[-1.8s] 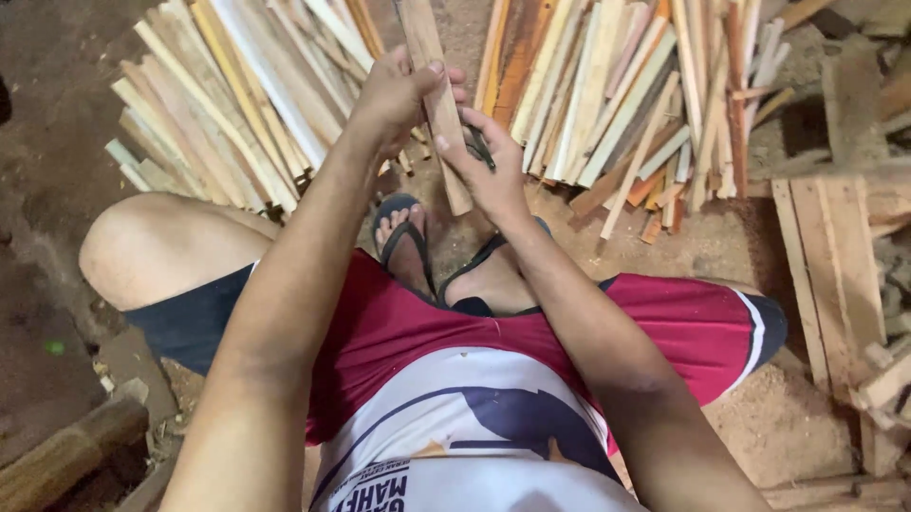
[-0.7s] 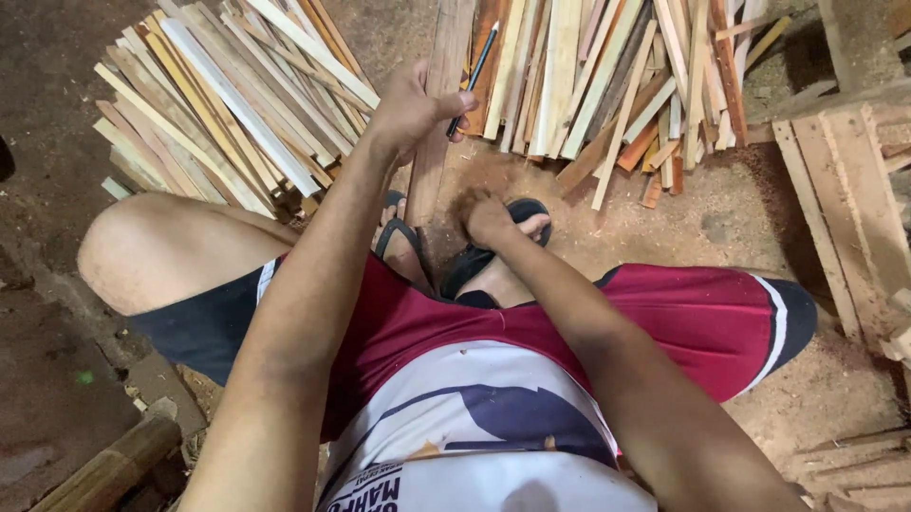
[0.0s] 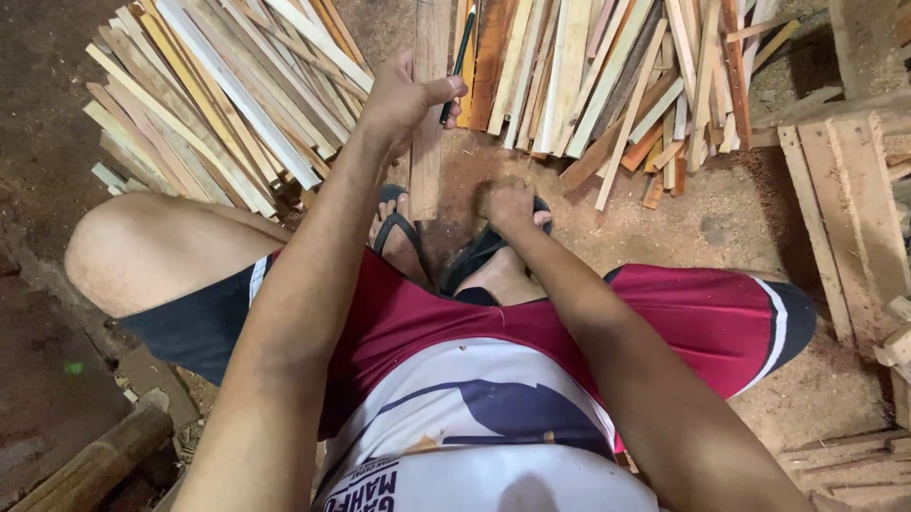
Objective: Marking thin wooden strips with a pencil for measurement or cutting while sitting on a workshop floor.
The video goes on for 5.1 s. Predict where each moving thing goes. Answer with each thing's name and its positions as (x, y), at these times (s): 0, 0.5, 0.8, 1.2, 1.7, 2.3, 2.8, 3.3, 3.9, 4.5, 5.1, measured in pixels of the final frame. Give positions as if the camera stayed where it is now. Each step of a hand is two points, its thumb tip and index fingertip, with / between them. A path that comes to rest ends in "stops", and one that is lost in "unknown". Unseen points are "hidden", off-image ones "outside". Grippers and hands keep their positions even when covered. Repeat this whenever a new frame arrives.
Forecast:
wooden slat with dark-stained end: (430, 100) (438, 108) (442, 137) (454, 126) (474, 95) (475, 97) (480, 65) (646, 60) (653, 58) (567, 59) (572, 53)
blue striped pencil: (458, 65) (462, 90) (468, 94) (474, 130) (501, 110) (503, 103) (486, 164) stops
dark green pencil: hidden hidden hidden (482, 225) (542, 102) (520, 92) (514, 135) (628, 157) (638, 161) (596, 170) (594, 157)
pale yellow wooden slat: (571, 64) (571, 64) (571, 64) (571, 64) (571, 64) (571, 64) (571, 64) (566, 35) (569, 60) (493, 44) (444, 36)
left hand: (459, 82)/(450, 65) (459, 107)/(456, 89) (466, 104)/(460, 79) (472, 146)/(462, 120) (492, 124)/(489, 104) (491, 123)/(489, 95) (481, 48)/(490, 44) (566, 113)/(548, 98) (562, 111)/(554, 102) (531, 90)/(520, 70) (464, 77)/(486, 59)
right hand: (491, 203)/(501, 196) (489, 185)/(487, 186) (506, 183)/(489, 178) (490, 208)/(480, 208) (526, 109)/(524, 105) (504, 76)/(494, 99) (472, 151)/(498, 111) (589, 144)/(605, 148) (599, 139)/(606, 142) (551, 170)/(576, 141) (553, 152)/(566, 129)

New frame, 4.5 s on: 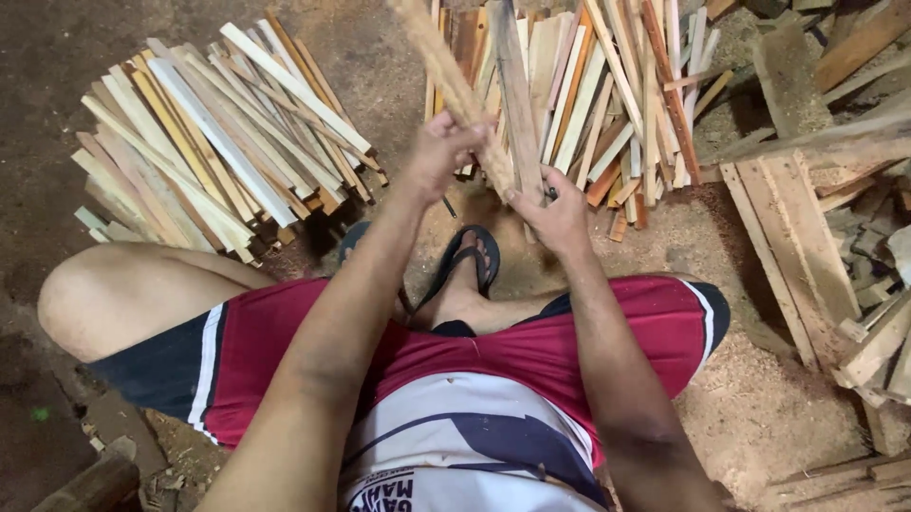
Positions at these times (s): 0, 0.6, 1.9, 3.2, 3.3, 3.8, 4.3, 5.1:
wooden slat with dark-stained end: (517, 100) (520, 94) (440, 123) (458, 125) (459, 128) (442, 118) (387, 101) (311, 90)
dark green pencil: (549, 193) (546, 182) (527, 216) (505, 104) (506, 99) (503, 106) (520, 155) (357, 142)
pale yellow wooden slat: (453, 88) (402, 79) (434, 100) (451, 76) (446, 69) (433, 73) (372, 91) (175, 116)
left hand: (487, 125)/(478, 109) (424, 114)/(444, 99) (489, 159)/(488, 123) (507, 197)/(519, 163) (504, 193)/(513, 169) (500, 178)/(504, 117) (429, 126)/(430, 88) (292, 123)/(264, 110)
right hand: (509, 194)/(531, 169) (510, 178)/(521, 159) (498, 205)/(506, 163) (477, 87)/(462, 69) (477, 82)/(459, 66) (476, 91)/(457, 89) (465, 193)/(502, 110) (327, 158)/(339, 128)

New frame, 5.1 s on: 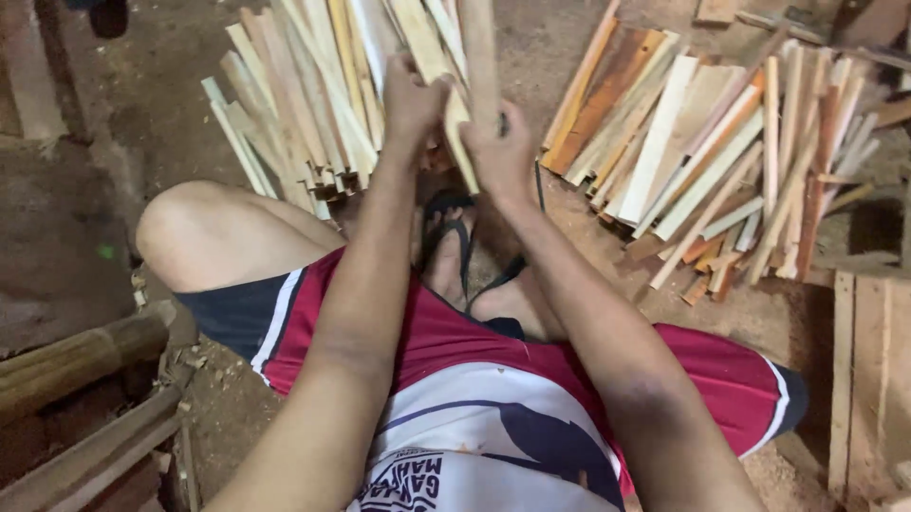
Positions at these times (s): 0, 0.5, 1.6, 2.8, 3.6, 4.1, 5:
wooden slat with dark-stained end: (481, 57) (543, 79) (729, 121) (676, 138) (815, 149) (640, 116) (642, 147)
dark green pencil: (503, 125) (554, 149) (722, 228) (705, 199) (774, 224) (708, 233) (759, 238)
pale yellow wooden slat: (431, 71) (339, 17) (448, 107) stops
white-edged wooden slat: (658, 138) (658, 138) (667, 119) (686, 123) (664, 109) (664, 118) (676, 129)
left hand: (443, 81)/(419, 58) (347, 75)/(298, 38) (680, 150)/(673, 124) (689, 183)/(710, 163) (678, 180)/(705, 133) (692, 206)/(703, 163) (681, 208)/(693, 167)
right hand: (468, 130)/(490, 105) (541, 144)/(551, 116) (669, 221)/(718, 190) (683, 190)/(672, 176) (741, 198)/(775, 198) (659, 230)/(710, 193) (733, 233)/(779, 187)

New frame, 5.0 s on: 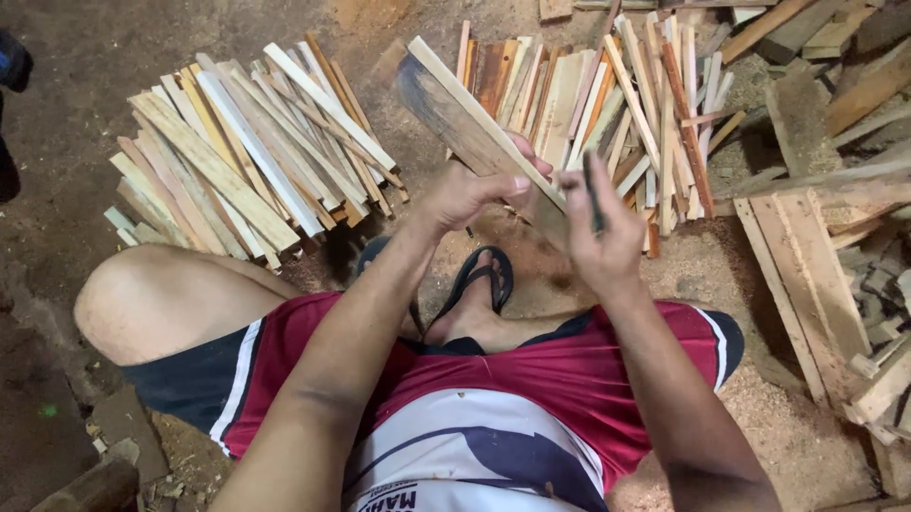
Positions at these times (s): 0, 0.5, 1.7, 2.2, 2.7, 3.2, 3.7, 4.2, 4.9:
wooden slat with dark-stained end: (477, 146) (471, 134) (476, 135) (533, 104) (264, 117) (292, 121) (557, 109) (554, 104) (566, 94)
dark green pencil: (592, 192) (545, 146) (575, 187) (551, 177) (314, 164) (448, 166) (555, 167) (556, 161) (563, 154)
white-edged wooden slat: (487, 124) (475, 103) (493, 121) (468, 126) (234, 152) (164, 125) (190, 169) stops
left hand: (528, 187)/(527, 150) (531, 196)/(534, 174) (534, 181)/(533, 145) (498, 159)/(489, 138) (233, 136)/(196, 114) (239, 143)/(185, 133) (497, 160)/(489, 133) (503, 170)/(499, 155) (493, 182)/(491, 171)
right hand: (572, 194)/(587, 145) (527, 133)/(503, 132) (525, 195)/(557, 153) (514, 176)/(549, 148) (287, 175)/(299, 142) (304, 182)/(329, 150) (547, 176)/(575, 145) (549, 165)/(568, 143) (554, 161)/(578, 135)

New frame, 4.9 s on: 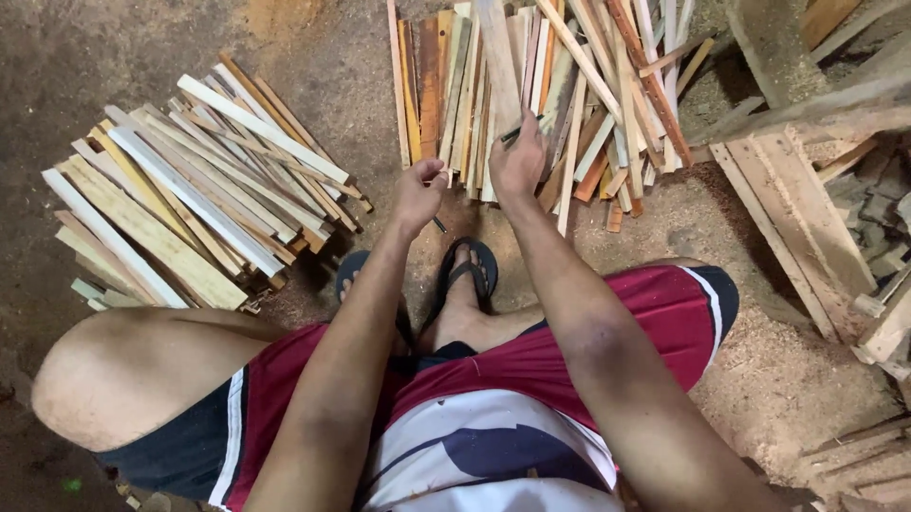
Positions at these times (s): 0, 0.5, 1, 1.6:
wooden slat with dark-stained end: (500, 68) (490, 70) (454, 87) (357, 151)
dark green pencil: (511, 134) (503, 135) (514, 152) (468, 186)
light tan wooden slat: hidden hidden (454, 145) (386, 120)
left hand: (444, 178)/(441, 166) (448, 181)/(446, 170) (463, 161)/(461, 144) (441, 172)/(436, 133)
right hand: (502, 142)/(521, 110) (490, 144)/(511, 115) (482, 183)/(497, 130) (458, 193)/(441, 162)

